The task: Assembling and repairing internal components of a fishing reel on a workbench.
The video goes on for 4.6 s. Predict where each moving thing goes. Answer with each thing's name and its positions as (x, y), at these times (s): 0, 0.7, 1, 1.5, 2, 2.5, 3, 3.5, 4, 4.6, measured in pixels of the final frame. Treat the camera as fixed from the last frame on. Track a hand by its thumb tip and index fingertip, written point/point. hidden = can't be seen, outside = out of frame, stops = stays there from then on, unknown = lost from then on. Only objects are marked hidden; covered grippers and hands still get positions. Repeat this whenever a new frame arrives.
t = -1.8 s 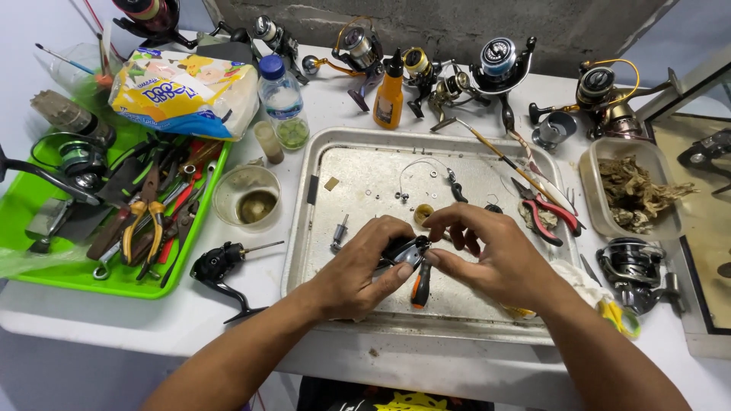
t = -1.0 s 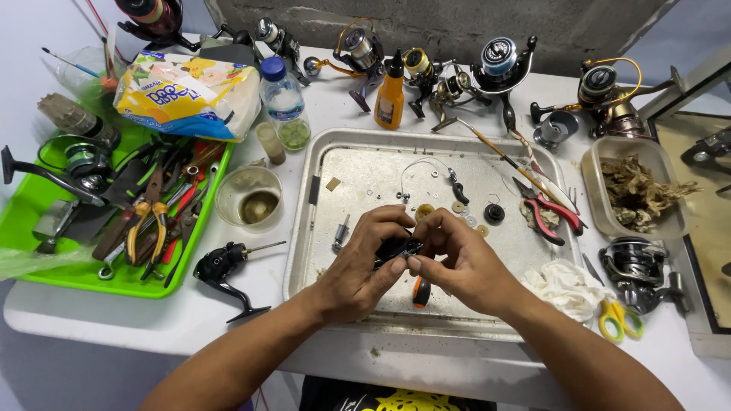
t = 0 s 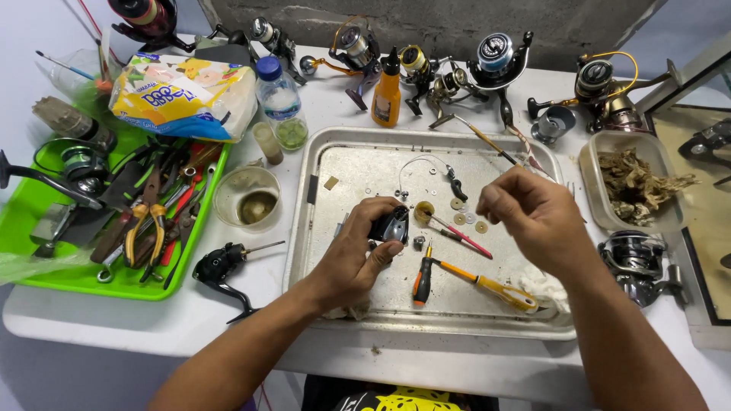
black reel rotor: (389, 226) (381, 217) (379, 216) (379, 216) (386, 222) (390, 224) (396, 230) (422, 262) stops
crumpled white tissue: (541, 285) (550, 281) (555, 216) (530, 240) stops
left hand: (398, 244)/(396, 211) (386, 234)/(382, 198) (383, 233)/(381, 197) (384, 233)/(381, 197) (394, 240)/(393, 205) (397, 243)/(397, 207) (402, 249)/(401, 216) (427, 284)/(428, 244) (432, 288)/(424, 247) (433, 284)/(423, 246)
right hand: (485, 192)/(480, 200) (570, 295)/(572, 290) (587, 235)/(587, 224) (548, 254)/(546, 239) (552, 275)/(551, 258) (545, 280)/(544, 267) (540, 276)/(543, 269) (494, 291)/(496, 286) (441, 274)/(442, 270) (439, 269)/(441, 268)

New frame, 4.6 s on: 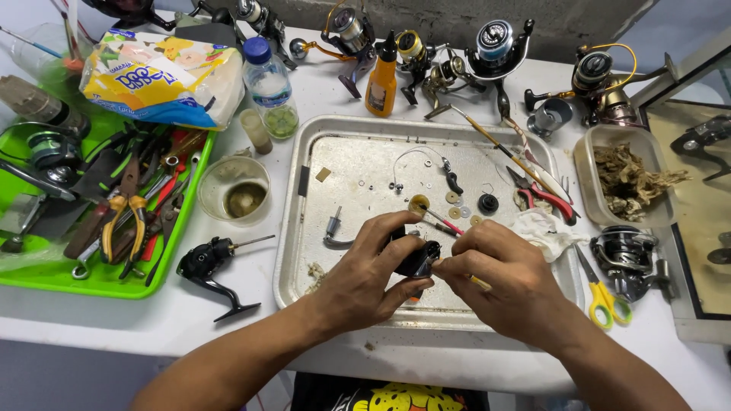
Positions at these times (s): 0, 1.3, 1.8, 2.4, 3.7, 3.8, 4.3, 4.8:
black reel rotor: (419, 259) (404, 250) (408, 251) (395, 226) stops
black and orange screwdriver: (413, 298) (413, 298) (413, 298) (420, 277) (477, 231) (477, 231) (475, 235) (464, 245)
left hand: (432, 283)/(422, 243) (433, 274)/(425, 239) (428, 273)/(417, 238) (408, 243)/(395, 211) (414, 249)/(402, 221) stops
right hand: (438, 268)/(441, 267) (428, 270)/(442, 255) (422, 268)/(438, 251) (436, 280)/(419, 274) (480, 244)/(498, 211) (478, 244)/(497, 211) (468, 244)/(493, 221) (468, 253)/(484, 233)

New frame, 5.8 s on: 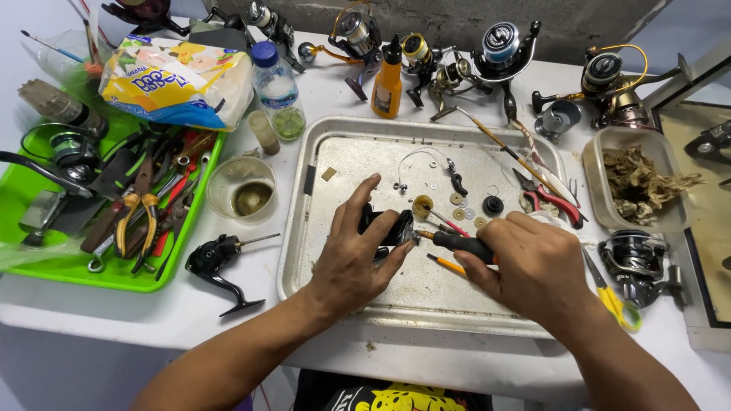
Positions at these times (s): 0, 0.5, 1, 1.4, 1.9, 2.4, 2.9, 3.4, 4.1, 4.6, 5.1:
black reel rotor: (393, 227) (393, 226) (391, 226) (392, 227) (392, 226) (396, 230) (388, 228) (386, 212) (385, 211) stops
black and orange screwdriver: (459, 242) (460, 244) (459, 244) (461, 246) (463, 242) (459, 243) (454, 255) (460, 250) (433, 284) (581, 282) (561, 267)
left hand: (410, 242)/(401, 216) (410, 242)/(401, 216) (408, 241)/(400, 216) (408, 243)/(401, 217) (409, 242)/(401, 215) (412, 245)/(407, 218) (411, 240)/(407, 220) (402, 232)/(391, 202) (380, 216)/(385, 194) (377, 221)/(378, 195) (377, 219)/(378, 195)
right hand: (461, 253)/(487, 244) (463, 257)/(490, 249) (459, 259)/(483, 241) (462, 257)/(485, 248) (457, 257)/(475, 234) (453, 249)/(457, 230) (442, 257)/(442, 245) (453, 260)/(449, 241) (439, 298)/(436, 283) (574, 287)/(570, 280) (558, 273)/(556, 263)

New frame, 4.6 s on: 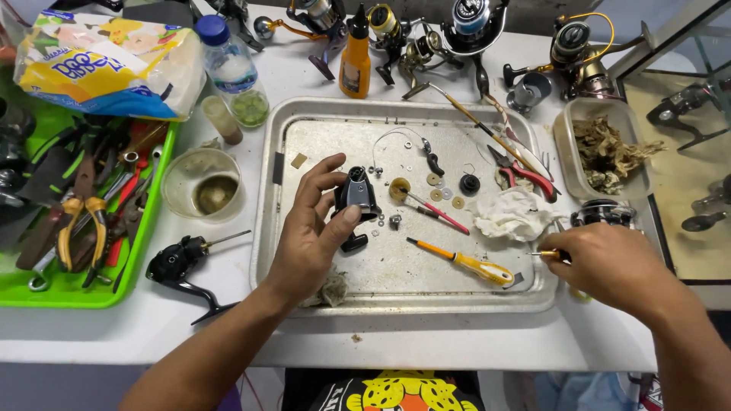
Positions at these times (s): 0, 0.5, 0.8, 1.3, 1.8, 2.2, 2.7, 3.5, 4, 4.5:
black reel rotor: (358, 196) (357, 195) (361, 201) (360, 208) (359, 208) (377, 219) (387, 244) (395, 243) stops
black and orange screwdriver: (557, 253) (537, 240) (533, 246) (534, 249) (542, 245) (538, 242) (415, 289) (419, 274) (416, 279) (414, 282)
left hand: (352, 209)/(352, 181) (353, 208)/(352, 181) (354, 207)/(356, 183) (348, 197)/(350, 201) (345, 195)/(348, 198) (367, 209)/(373, 211) (381, 231)/(391, 228) (403, 252)/(395, 234) stops
right hand: (550, 258)/(546, 252) (534, 245)/(531, 236) (533, 249)/(543, 245) (533, 258)/(541, 247) (536, 252)/(536, 239) (510, 251)/(509, 239) (405, 255)/(408, 252) (409, 246)/(412, 239) (406, 251)/(413, 245) (407, 251)/(412, 248)

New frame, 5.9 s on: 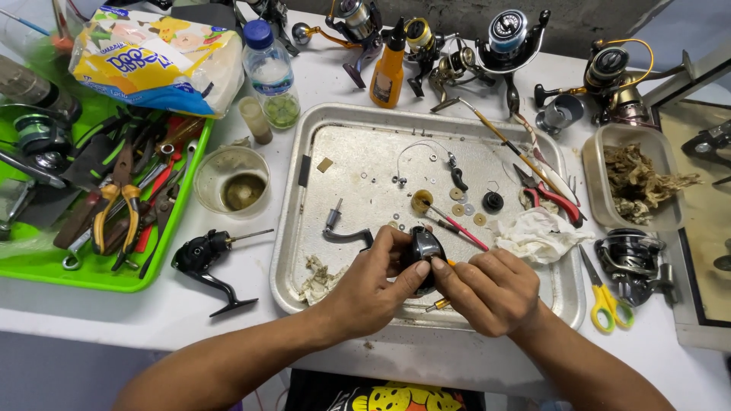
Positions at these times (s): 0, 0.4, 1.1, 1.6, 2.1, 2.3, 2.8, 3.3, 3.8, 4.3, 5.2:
black reel rotor: (421, 257) (424, 264) (417, 258) (401, 236) (399, 235) (400, 235) (399, 235) (399, 233) (402, 232) (405, 234) (408, 233)
black and orange screwdriver: (441, 304) (452, 318) (480, 301) (453, 265) (456, 276) (456, 277) (456, 277) (454, 265) (452, 258) (449, 260) (460, 271)
left hand: (428, 268)/(422, 253) (432, 275)/(420, 258) (420, 267)/(406, 251) (411, 256)/(393, 235) (412, 258)/(392, 233) (411, 259)/(392, 233) (408, 257)/(391, 233) (413, 254)/(391, 225) (418, 254)/(395, 219) (418, 256)/(397, 234) (422, 259)/(399, 240)
right hand: (435, 267)/(437, 262) (437, 275)/(443, 274) (471, 270)/(461, 272) (447, 276)/(454, 258) (442, 279)/(445, 262) (441, 279)/(442, 260) (442, 277)/(441, 257) (436, 269)/(439, 255) (432, 264)/(431, 251) (435, 263)/(439, 248) (448, 255)/(442, 246)

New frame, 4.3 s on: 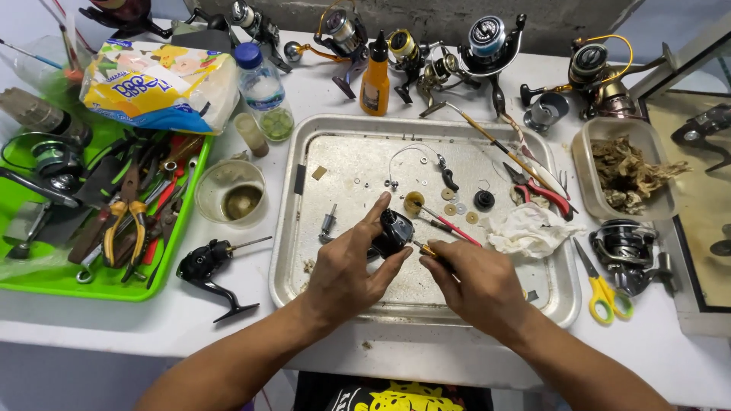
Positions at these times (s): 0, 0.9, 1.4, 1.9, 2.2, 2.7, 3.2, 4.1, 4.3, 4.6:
black reel rotor: (392, 233) (395, 232) (394, 232) (395, 234) (396, 232) (399, 232) (394, 224) (374, 223) (370, 224) (335, 200)
black and orange screwdriver: (437, 257) (449, 267) (446, 268) (441, 264) (440, 252) (433, 248) (458, 242) (463, 227) (449, 240) (439, 244)
left hand: (406, 253)/(384, 234) (409, 256)/(387, 239) (410, 257)/(387, 239) (409, 258)/(387, 240) (414, 258)/(391, 240) (412, 259)/(390, 238) (400, 251)/(386, 224) (347, 208)/(387, 198) (350, 205)/(383, 199) (325, 201)/(337, 168)
right hand: (424, 260)/(427, 246) (436, 252)/(430, 244) (437, 239)/(428, 246) (434, 241)/(425, 252) (427, 257)/(430, 245) (426, 255)/(419, 248) (442, 253)/(436, 253) (448, 230)/(447, 212) (441, 248)/(441, 230) (436, 253)/(441, 238)

